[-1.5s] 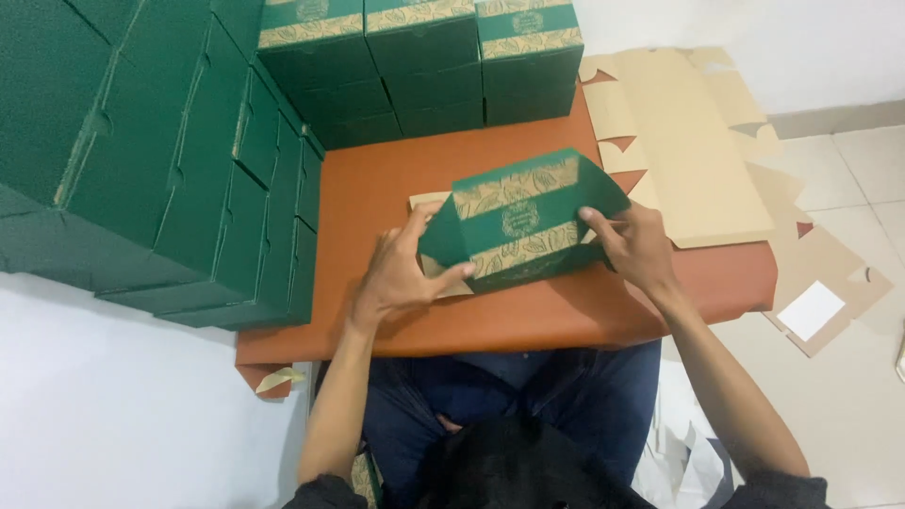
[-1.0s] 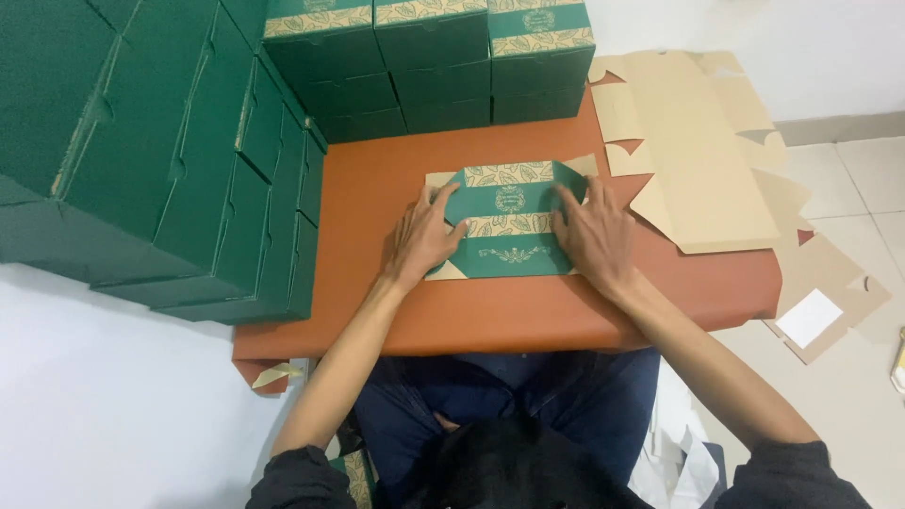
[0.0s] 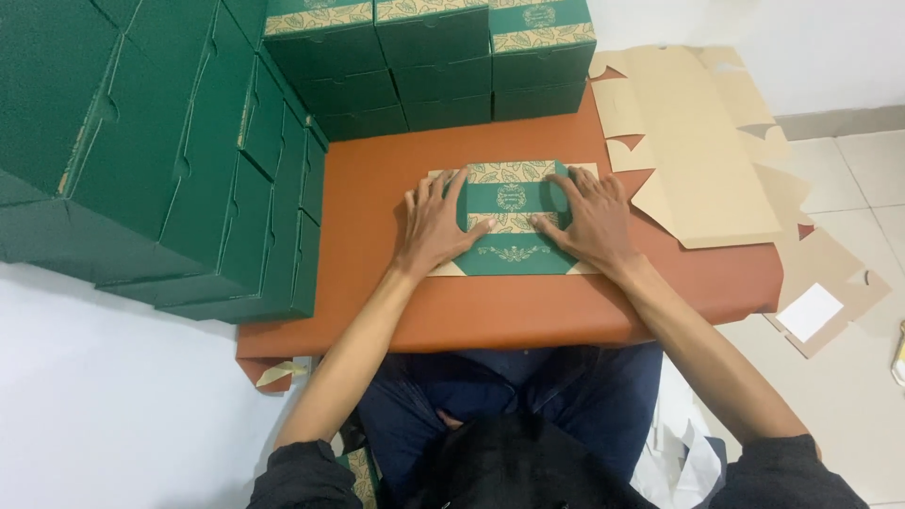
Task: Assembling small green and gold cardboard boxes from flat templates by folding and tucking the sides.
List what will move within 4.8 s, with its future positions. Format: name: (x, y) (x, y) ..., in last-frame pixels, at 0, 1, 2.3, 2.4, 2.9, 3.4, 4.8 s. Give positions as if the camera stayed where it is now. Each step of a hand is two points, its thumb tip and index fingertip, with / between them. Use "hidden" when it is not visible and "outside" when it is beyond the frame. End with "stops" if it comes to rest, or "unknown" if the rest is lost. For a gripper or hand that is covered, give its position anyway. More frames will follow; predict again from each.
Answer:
green and gold cardboard box template: (512, 218) (511, 200) (505, 214) (504, 212) (506, 197) (500, 214) (502, 276)
left hand: (492, 222)/(470, 169) (469, 221)/(449, 159) (490, 238)/(465, 163) (488, 238)/(463, 157) (472, 213)/(444, 136) (432, 267)/(475, 233) (491, 307)/(463, 285)
right hand: (531, 217)/(545, 175) (544, 219)/(565, 142) (522, 247)/(522, 173) (532, 239)/(531, 149) (538, 198)/(549, 158) (569, 261)/(526, 230) (515, 242)/(503, 227)

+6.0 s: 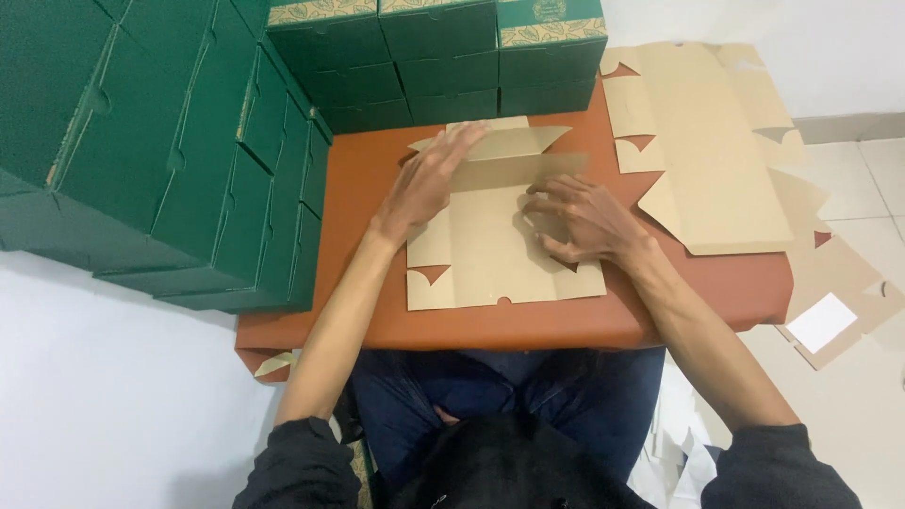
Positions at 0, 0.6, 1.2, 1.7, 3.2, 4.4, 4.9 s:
left hand: (445, 162)/(492, 129) (458, 308)/(452, 265) (461, 308)/(454, 264) (464, 309)/(452, 260) (439, 301)/(429, 255) (474, 281)/(477, 261) (493, 281)/(500, 240)
right hand: (543, 237)/(529, 207) (561, 221)/(554, 199) (535, 299)/(545, 259) (535, 299)/(535, 262) (558, 287)/(582, 235) (542, 277)/(545, 261) (513, 284)/(513, 242)

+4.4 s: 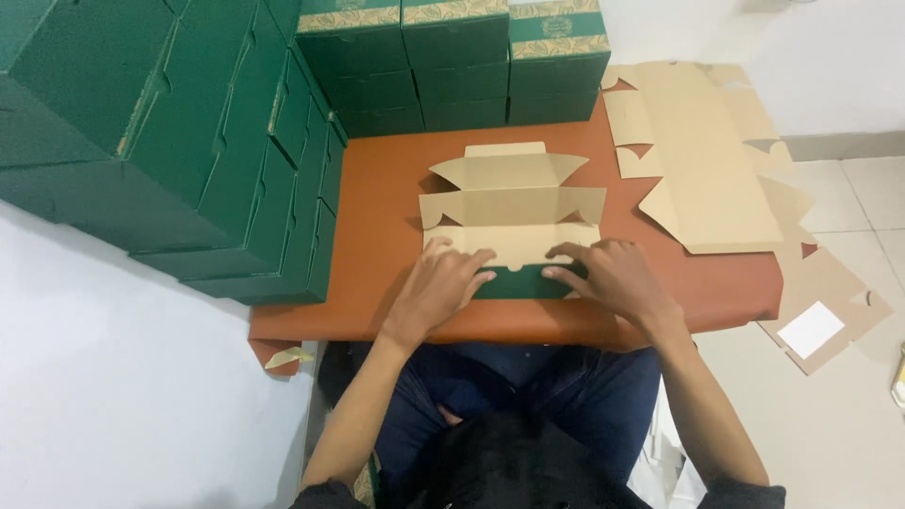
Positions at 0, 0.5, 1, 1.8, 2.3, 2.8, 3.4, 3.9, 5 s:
left hand: (488, 274)/(491, 256) (507, 274)/(514, 235) (508, 278)/(514, 240) (516, 310)/(527, 289) (515, 314)/(530, 292) (517, 320)/(530, 289) (484, 275)/(496, 249) (448, 217)/(453, 206) (471, 278)/(480, 230)
right hand: (554, 271)/(557, 255) (526, 278)/(525, 238) (525, 279)/(527, 238) (579, 179)/(574, 201) (588, 195)/(584, 177) (594, 301)/(570, 216) (545, 267)/(526, 239) (540, 266)/(522, 243) (567, 237)/(559, 219)

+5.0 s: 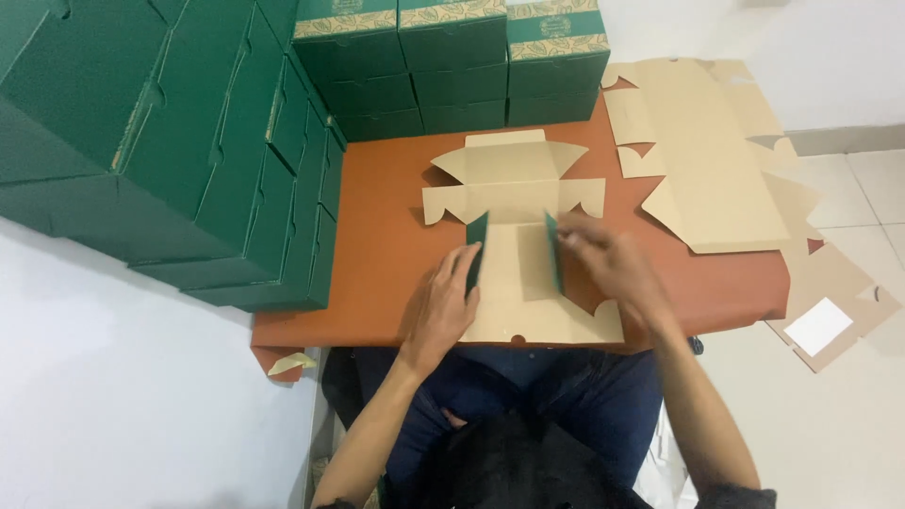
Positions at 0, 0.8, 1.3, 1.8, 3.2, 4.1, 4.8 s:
green and gold cardboard box template: (513, 238) (525, 247) (554, 226) (552, 222) (563, 218) (559, 215) (549, 213)
left hand: (472, 288)/(480, 240) (438, 260)/(438, 216) (442, 295)/(477, 273) (455, 303)/(477, 297) (505, 267)/(500, 263) stops
right hand: (568, 246)/(559, 228) (632, 208)/(633, 187) (662, 244)/(677, 235) (540, 260)/(536, 255) (591, 262)/(550, 234) (564, 260)/(564, 248) (541, 269)/(554, 261)

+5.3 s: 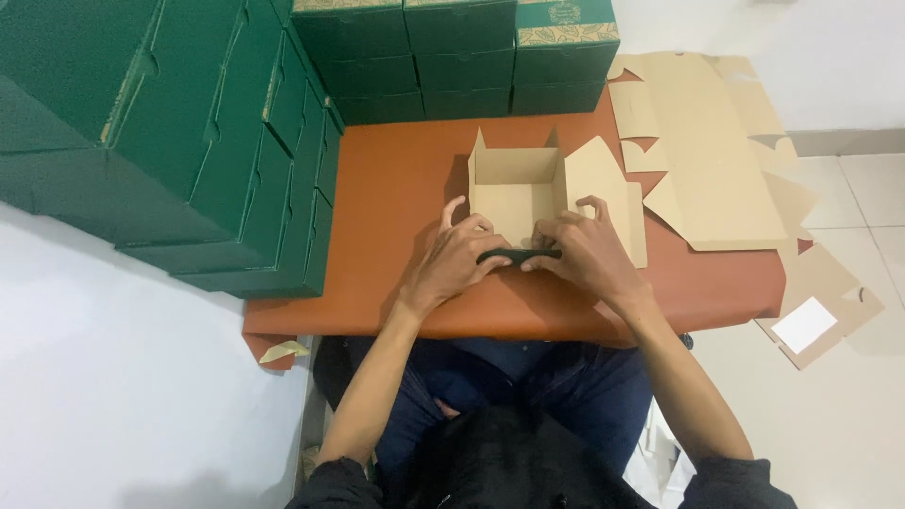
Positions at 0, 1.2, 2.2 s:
green and gold cardboard box template: (549, 202) (526, 218) (514, 195)
left hand: (505, 262)/(502, 255) (446, 233)/(483, 227) (527, 244)/(529, 235)
right hand: (535, 265)/(541, 248) (580, 243)/(569, 234) (579, 247)/(589, 244)

